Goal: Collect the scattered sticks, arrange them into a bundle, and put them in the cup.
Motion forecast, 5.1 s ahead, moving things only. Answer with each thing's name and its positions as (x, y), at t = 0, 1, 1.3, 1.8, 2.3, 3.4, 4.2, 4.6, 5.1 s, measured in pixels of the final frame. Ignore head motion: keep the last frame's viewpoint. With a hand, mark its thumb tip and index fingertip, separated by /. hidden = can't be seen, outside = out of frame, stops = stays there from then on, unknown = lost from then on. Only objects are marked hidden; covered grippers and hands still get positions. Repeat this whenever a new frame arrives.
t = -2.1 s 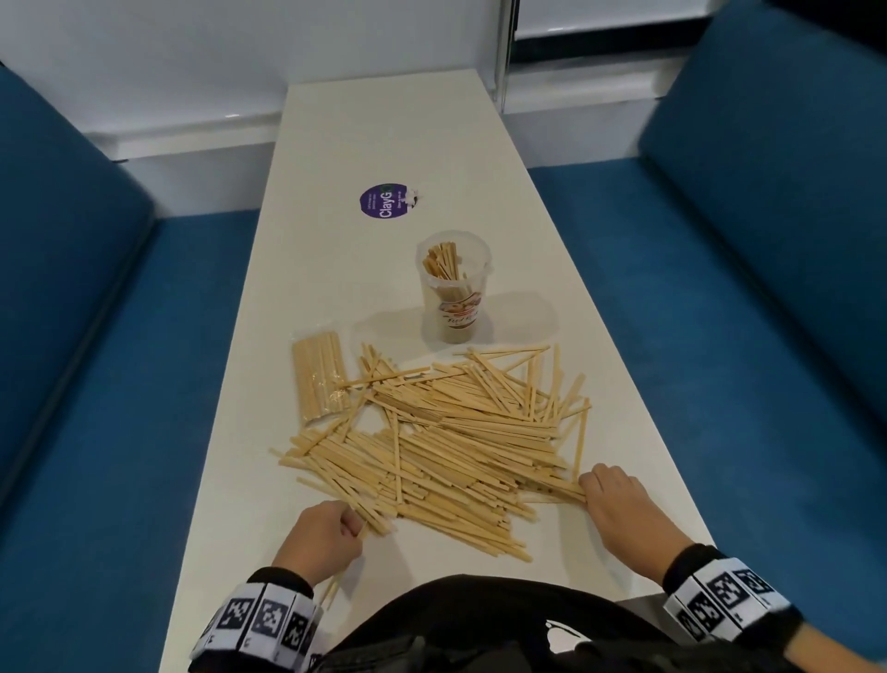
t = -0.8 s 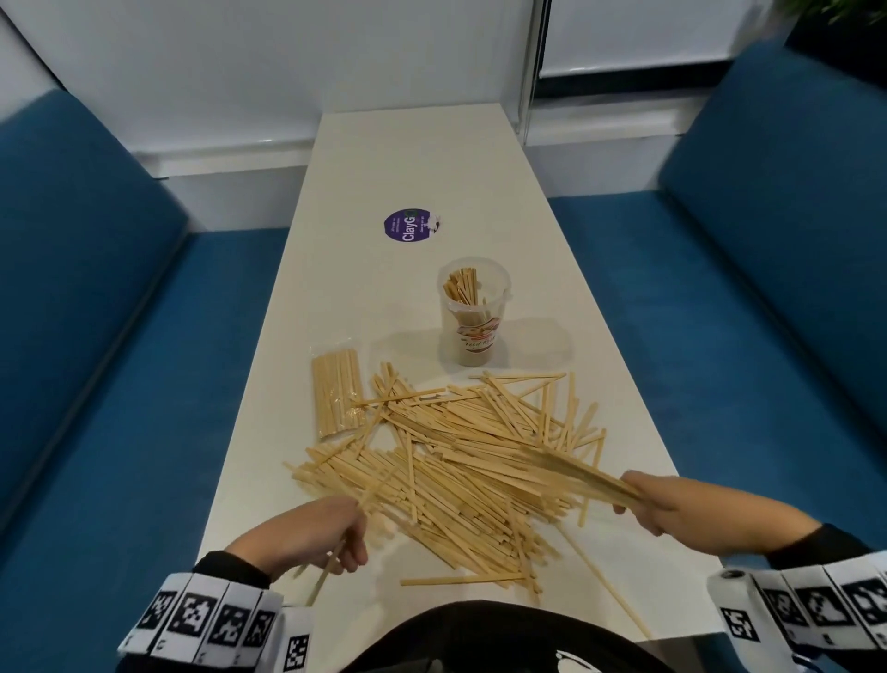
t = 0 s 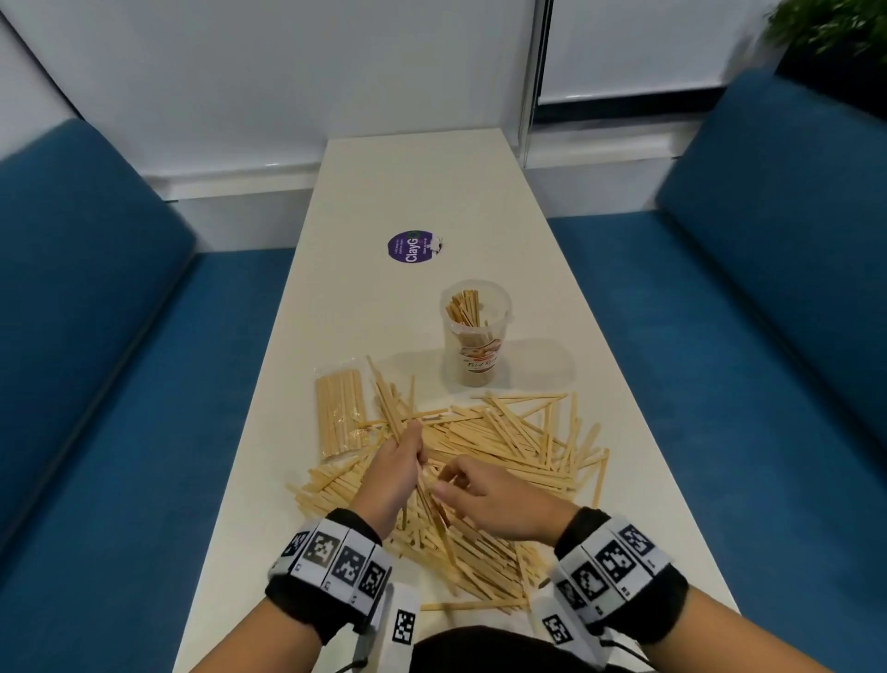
bundle of wooden sticks: (413, 465) (474, 571) (471, 569) (472, 575) (412, 482) (432, 471) (397, 484) (317, 519) (324, 535)
left hand: (418, 411)/(429, 455) (471, 588)/(459, 569) (453, 587)/(457, 563) (438, 573)/(462, 562) (431, 480)/(440, 486) (452, 447)/(444, 478) (434, 456)/(434, 482) (347, 528)/(325, 540) (325, 556)/(324, 561)
right hand: (425, 481)/(432, 482) (555, 566)/(545, 552) (560, 569)/(558, 568) (554, 516)/(555, 518) (515, 469)/(518, 471) (444, 388)/(455, 358) (483, 443)/(481, 437) (566, 599)/(583, 579) (590, 574)/(587, 581)

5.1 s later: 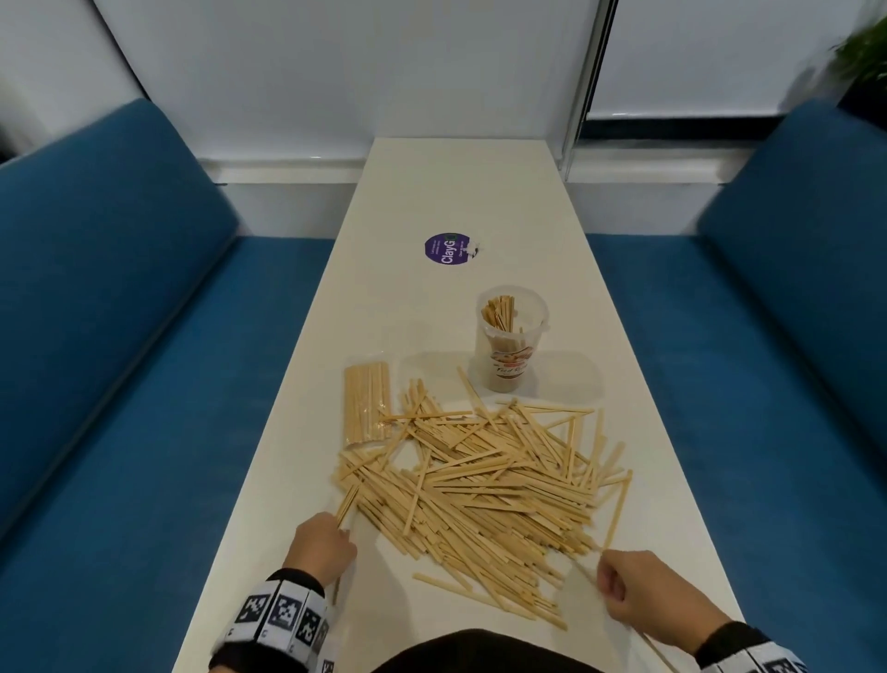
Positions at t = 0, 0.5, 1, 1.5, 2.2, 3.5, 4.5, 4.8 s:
bundle of wooden sticks: (342, 519) (304, 544) (338, 523) (395, 490) (456, 455) (471, 406) (418, 352) (420, 361)
left hand: (341, 539)/(340, 544) (318, 554)/(313, 573) (360, 470)/(367, 512) (423, 434)/(424, 448) (493, 431)/(495, 443) (483, 406)/(479, 450) (439, 345)/(454, 385) (447, 366)/(457, 412)
right hand: (605, 593)/(601, 599) (481, 470)/(464, 457) (477, 511)/(479, 496) (486, 443)/(484, 452) (469, 388)/(463, 378) (479, 386)/(470, 382) (476, 403)/(442, 417) (471, 369)/(435, 399)

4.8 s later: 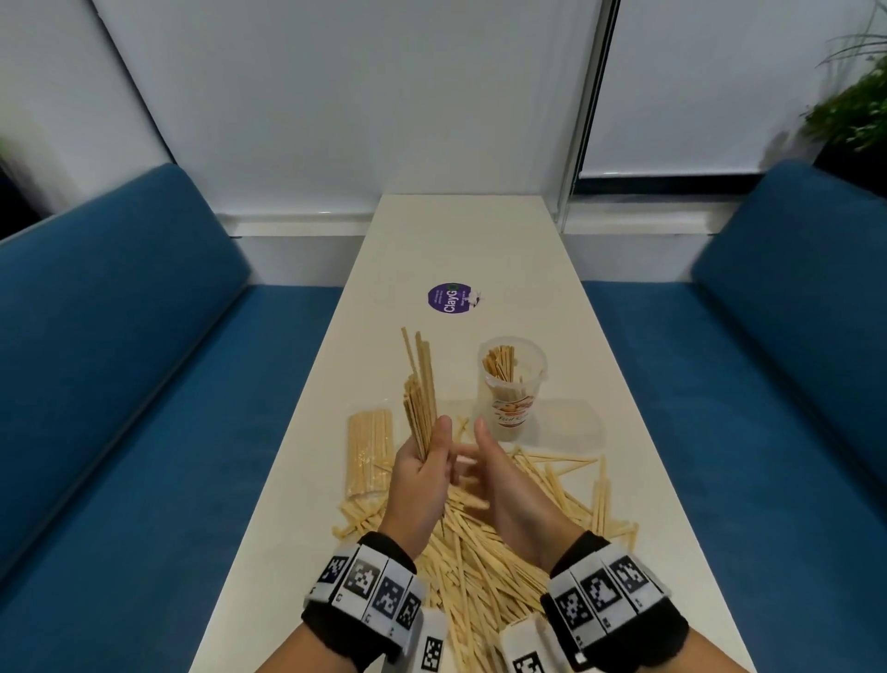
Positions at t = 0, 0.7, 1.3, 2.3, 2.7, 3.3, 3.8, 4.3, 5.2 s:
bundle of wooden sticks: (423, 413) (472, 527) (399, 605) (464, 600) (409, 548) (433, 513) (433, 474) (400, 431) (490, 490)
left hand: (449, 418)/(458, 465) (495, 492)/(501, 520) (420, 626)/(403, 631) (464, 626)/(461, 588) (428, 549)/(422, 556) (475, 508)/(464, 526) (462, 441)/(444, 469) (415, 408)/(426, 447) (519, 507)/(515, 516)
right hand: (472, 421)/(437, 450) (432, 449)/(427, 451) (469, 609)/(503, 613) (474, 647)/(484, 612) (491, 625)/(495, 624) (512, 547)/(518, 552) (447, 489)/(437, 478) (472, 480)/(454, 515) (451, 451)/(450, 467)

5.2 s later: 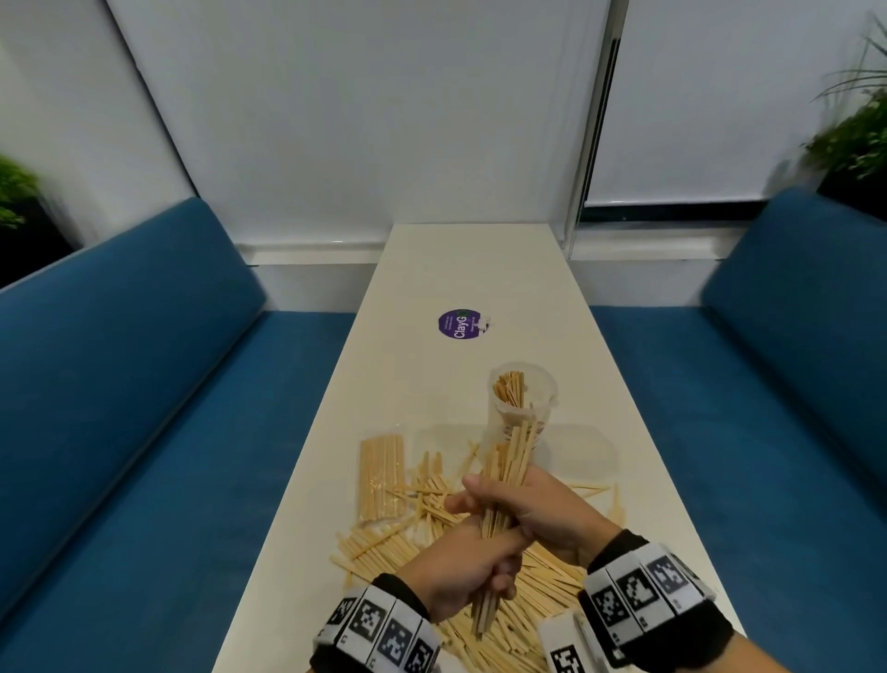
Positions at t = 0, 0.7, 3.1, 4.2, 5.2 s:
bundle of wooden sticks: (502, 516) (491, 465) hidden (520, 392) (520, 392)
left hand: (532, 534)/(527, 543) (473, 486)/(503, 490) unknown
right hand: (463, 477)/(462, 492) (443, 454)/(455, 444) unknown

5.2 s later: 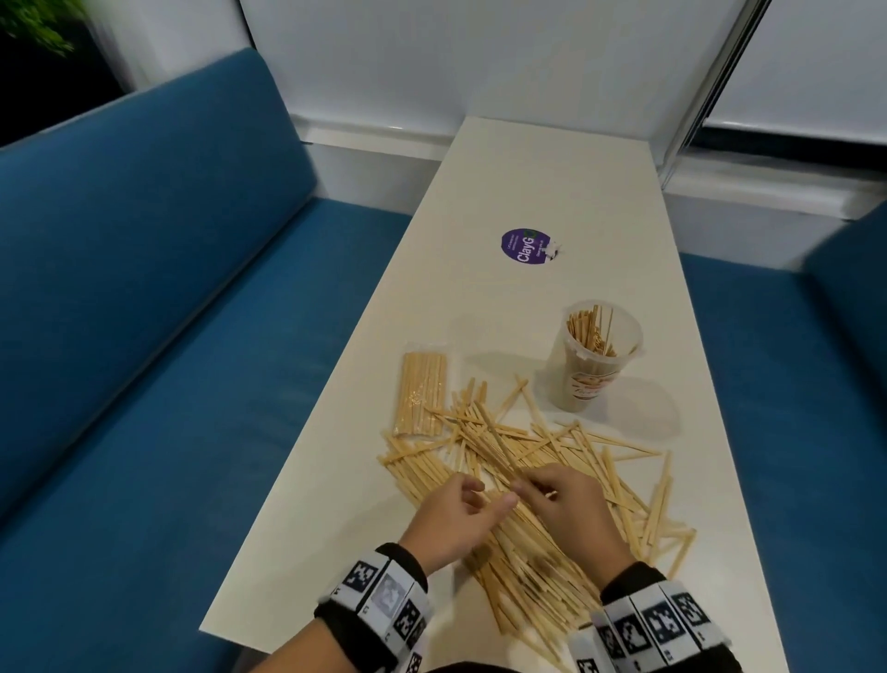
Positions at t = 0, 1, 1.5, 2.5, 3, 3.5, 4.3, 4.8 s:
bundle of wooden sticks: (496, 497) (420, 473) (442, 463) (522, 437) (511, 431) (487, 401) (503, 385) (520, 456)
left hand: (517, 489)/(488, 484) (409, 445)/(426, 458) (453, 428)/(444, 435) (555, 452)/(551, 452) (537, 399)/(543, 436) (487, 359)/(505, 396) (528, 396)/(538, 407) (550, 430)/(551, 437)
right hand: (513, 481)/(507, 471) (475, 453)/(497, 411) (492, 438)/(500, 448) (517, 387)/(512, 400) (543, 409)/(542, 382) (535, 438)/(499, 451) (556, 372)/(555, 350) (500, 385)/(487, 381)

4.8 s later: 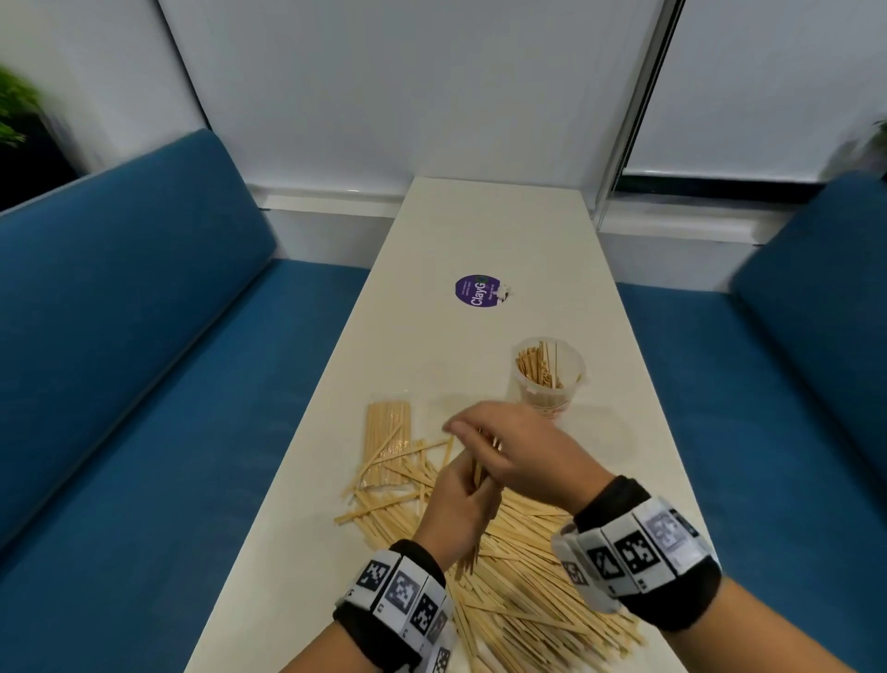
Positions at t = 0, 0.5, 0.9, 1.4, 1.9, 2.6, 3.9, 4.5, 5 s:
bundle of wooden sticks: (477, 493) (427, 540) (439, 582) (452, 599) (436, 544) (450, 493) (471, 509) (460, 432) (451, 424)
left hand: (504, 464)/(505, 471) (430, 479)/(440, 496) (458, 521)/(463, 539) (487, 562)/(485, 583) (452, 482)/(458, 502) (463, 439)/(451, 452) (478, 462)/(501, 464) (471, 409)/(479, 416) (474, 428)/(475, 431)
right hand: (449, 426)/(440, 424) (550, 504)/(562, 483) (562, 512)/(557, 515) (551, 497)/(546, 493) (509, 474)/(504, 469) (455, 476)/(450, 448) (468, 450)/(483, 440) (502, 462)/(472, 503) (482, 459)/(440, 481)

